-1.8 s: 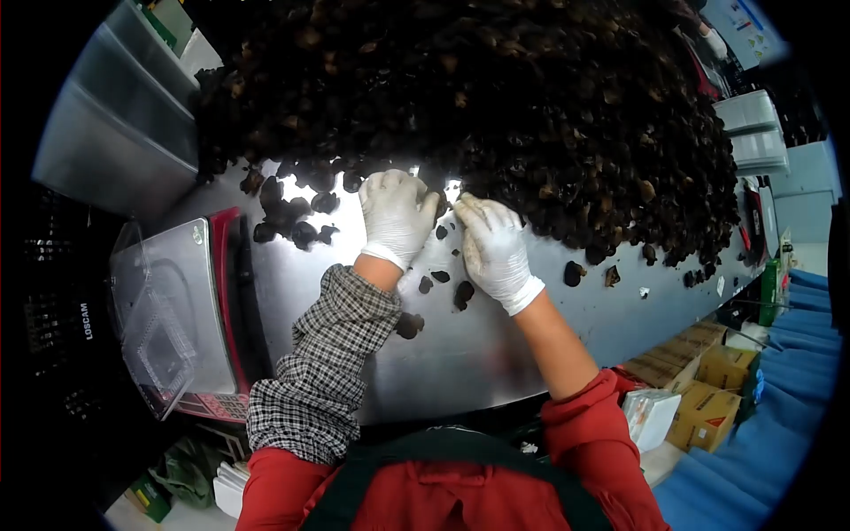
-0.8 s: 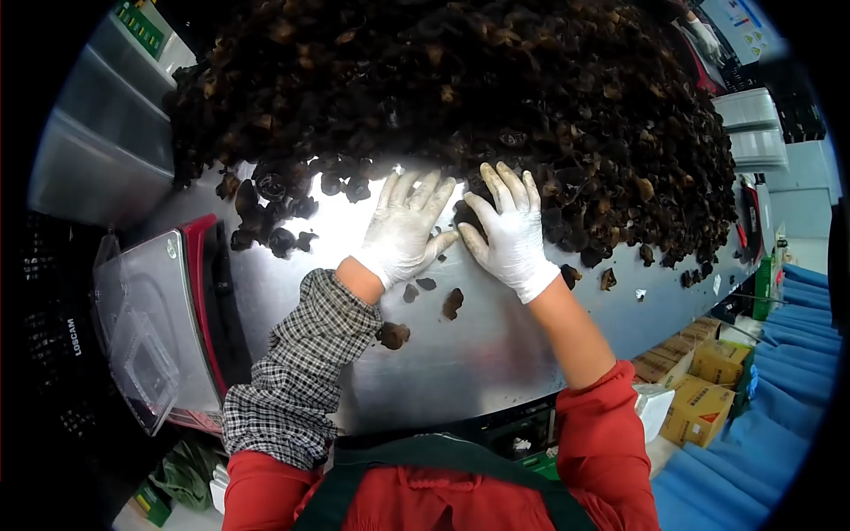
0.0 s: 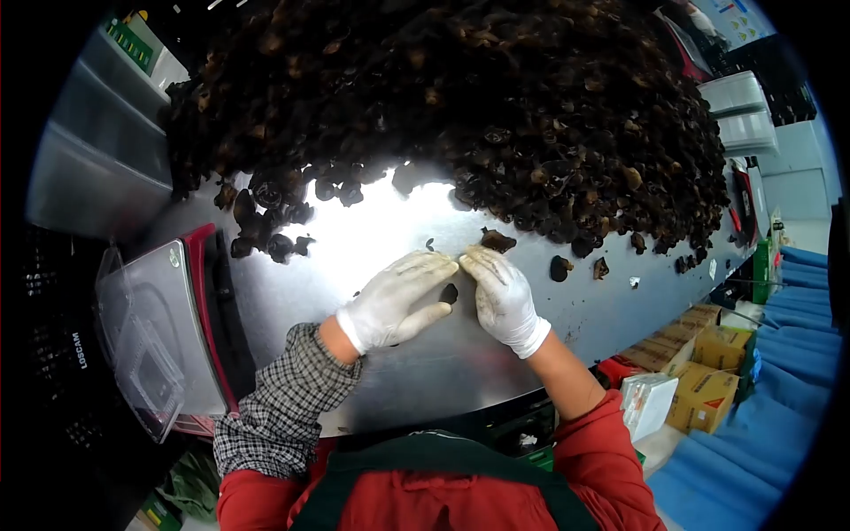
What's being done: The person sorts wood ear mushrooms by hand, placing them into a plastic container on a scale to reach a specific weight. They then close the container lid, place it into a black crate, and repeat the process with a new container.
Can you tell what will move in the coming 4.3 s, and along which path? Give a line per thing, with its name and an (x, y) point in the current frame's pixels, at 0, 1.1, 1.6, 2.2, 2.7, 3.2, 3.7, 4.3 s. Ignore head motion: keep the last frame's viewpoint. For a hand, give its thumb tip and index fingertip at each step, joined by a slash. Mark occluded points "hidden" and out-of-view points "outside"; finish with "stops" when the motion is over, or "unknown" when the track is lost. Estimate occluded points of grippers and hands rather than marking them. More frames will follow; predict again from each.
small mushroom scraps: (448, 289) (425, 315) (418, 324) (418, 324) (569, 359) hidden hidden hidden
left hand: (447, 309)/(451, 262) (424, 334)/(415, 262) (377, 350)/(365, 277) (344, 343)/(334, 263) (399, 302)/(378, 254) (389, 302)/(375, 257) stops
right hand: (485, 276)/(468, 254) (463, 292)/(458, 255) (467, 287)/(456, 256) (383, 375)/(389, 332) (563, 363)/(579, 349) (545, 368)/(580, 359) (549, 354)/(589, 346) (604, 364)/(636, 364)

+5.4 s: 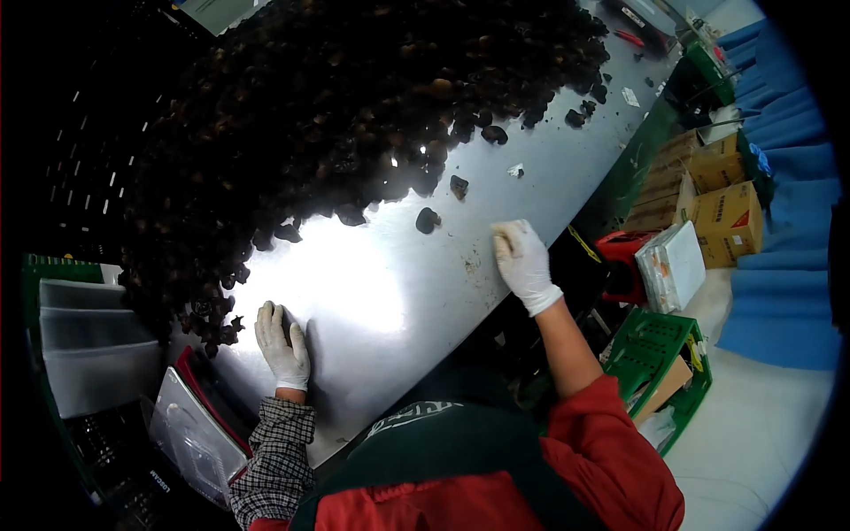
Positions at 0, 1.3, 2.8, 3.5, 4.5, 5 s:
portion of wood ear mushrooms: hidden hidden (297, 318) (303, 321) (268, 333) (277, 335)
left hand: (294, 326)/(278, 307) (293, 329)/(277, 309) (312, 335)/(270, 305) (305, 352)/(256, 333) (243, 348)/(214, 333) (244, 336)/(229, 322)
right hand: (498, 238)/(497, 228) (505, 277)/(511, 241) (272, 280)/(262, 243) (318, 255)/(312, 221) (256, 270)/(235, 242) (312, 353)/(279, 328)

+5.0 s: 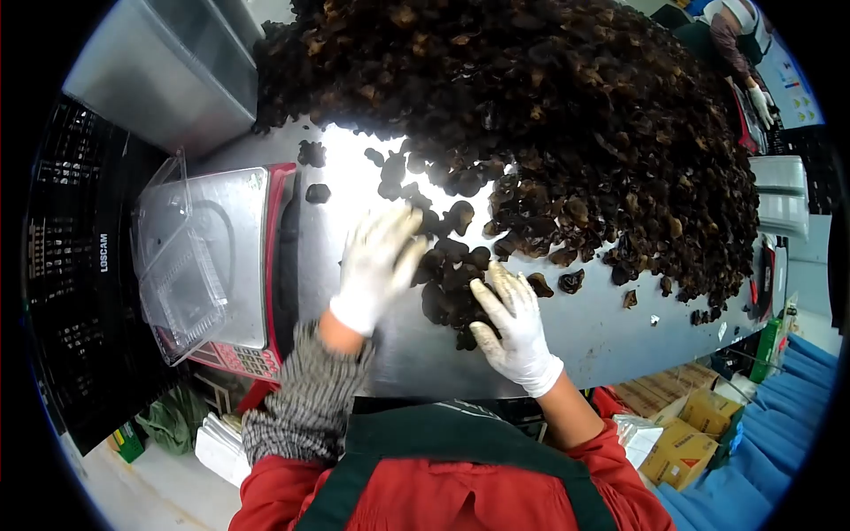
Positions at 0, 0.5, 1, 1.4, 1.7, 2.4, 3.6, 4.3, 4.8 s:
portion of wood ear mushrooms: (454, 279) (468, 290) (466, 298) (459, 295) (453, 297) (445, 297) (503, 304) (459, 298) (428, 303)
left hand: (415, 243)/(416, 216) (453, 191)/(455, 184) (463, 299)/(472, 262) (435, 347)/(437, 323) (390, 333)/(382, 294) (367, 205)/(337, 166) (495, 224)/(501, 185) (419, 309)/(423, 265) (375, 341)/(333, 284)
right hand: (474, 326)/(475, 282) (623, 358)/(633, 336) (512, 270)/(527, 237) (536, 317)/(548, 290) (457, 356)/(457, 326) (556, 330)/(558, 310) (633, 378)/(642, 365) (489, 325)/(498, 288) (468, 300)/(465, 275)

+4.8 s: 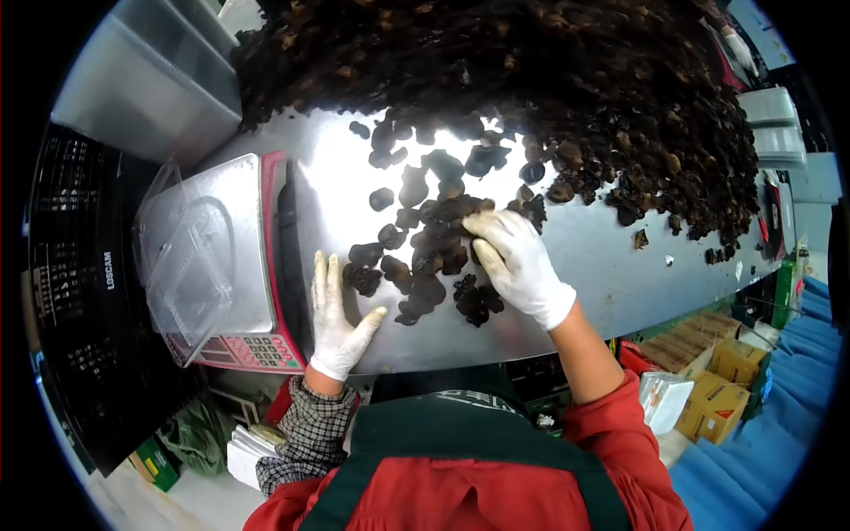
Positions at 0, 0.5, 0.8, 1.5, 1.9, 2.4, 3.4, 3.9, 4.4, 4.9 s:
portion of wood ear mushrooms: (432, 259) (454, 263) (461, 260) (465, 259) (464, 256) (472, 256) (132, 307) (179, 280) (181, 284) (172, 288)
left hand: (385, 309)/(335, 255) (422, 346)/(367, 271) (427, 336)/(380, 252) (427, 327)/(403, 223) (438, 321)/(425, 215) (449, 278)/(471, 215) (134, 323)/(116, 276) (165, 311)/(145, 259) (101, 339)/(87, 322) (159, 331)/(149, 323)
right hand: (472, 248)/(465, 224) (505, 297)/(518, 256) (516, 302)/(554, 237) (507, 288)/(528, 205) (492, 302)/(510, 217) (488, 279)/(484, 214) (145, 321)/(114, 283) (197, 294)/(161, 228) (187, 231)/(177, 203) (181, 215)/(183, 210)

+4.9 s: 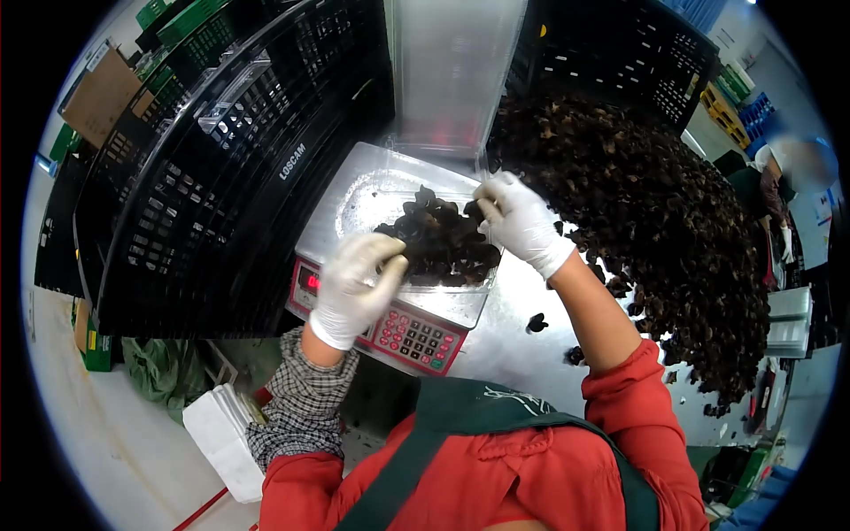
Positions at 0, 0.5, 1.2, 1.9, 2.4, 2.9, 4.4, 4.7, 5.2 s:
single wood ear mushroom piece: hidden (426, 202) (346, 162) hidden hidden hidden hidden hidden hidden
single wood ear mushroom piece: (537, 323) (537, 323) (537, 323) (537, 323) (541, 322) (538, 292) hidden hidden hidden
left hand: (402, 264)/(404, 250) (435, 201)/(429, 189) (332, 159)/(333, 141) (347, 219)/(344, 213) (269, 272)/(267, 267) (283, 284)/(284, 281) (334, 290)/(334, 280) (292, 287)/(292, 280) (361, 276)/(360, 263)
right hand: (484, 201)/(482, 199) (497, 251)/(493, 239) (604, 264)/(609, 240) (562, 259)/(561, 243) (539, 325)/(535, 315) (534, 282)/(532, 276) (542, 261)/(537, 266) (635, 412)/(636, 421) (574, 291)/(568, 284)

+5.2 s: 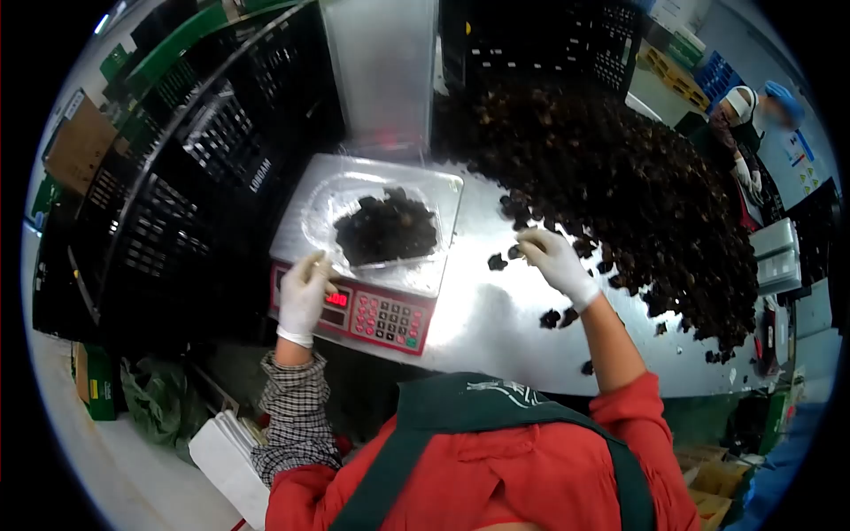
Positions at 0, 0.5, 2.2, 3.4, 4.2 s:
clear plastic clamshell container: (388, 223) (380, 222) (231, 45) hidden hidden
clear plastic clamshell container: hidden hidden hidden (422, 11) (426, 224)
portion of wood ear mushrooms: (385, 230) (380, 235) (230, 51) hidden hidden
left hand: (326, 261)/(326, 253) (327, 259)/(330, 258) (202, 69)/(198, 58) (372, 69)/(363, 62) (445, 272)/(445, 248)
right hand: (525, 246)/(520, 242) (434, 131)/(401, 152) (614, 254)/(607, 246) (571, 340)/(571, 335) (577, 298)/(576, 294)

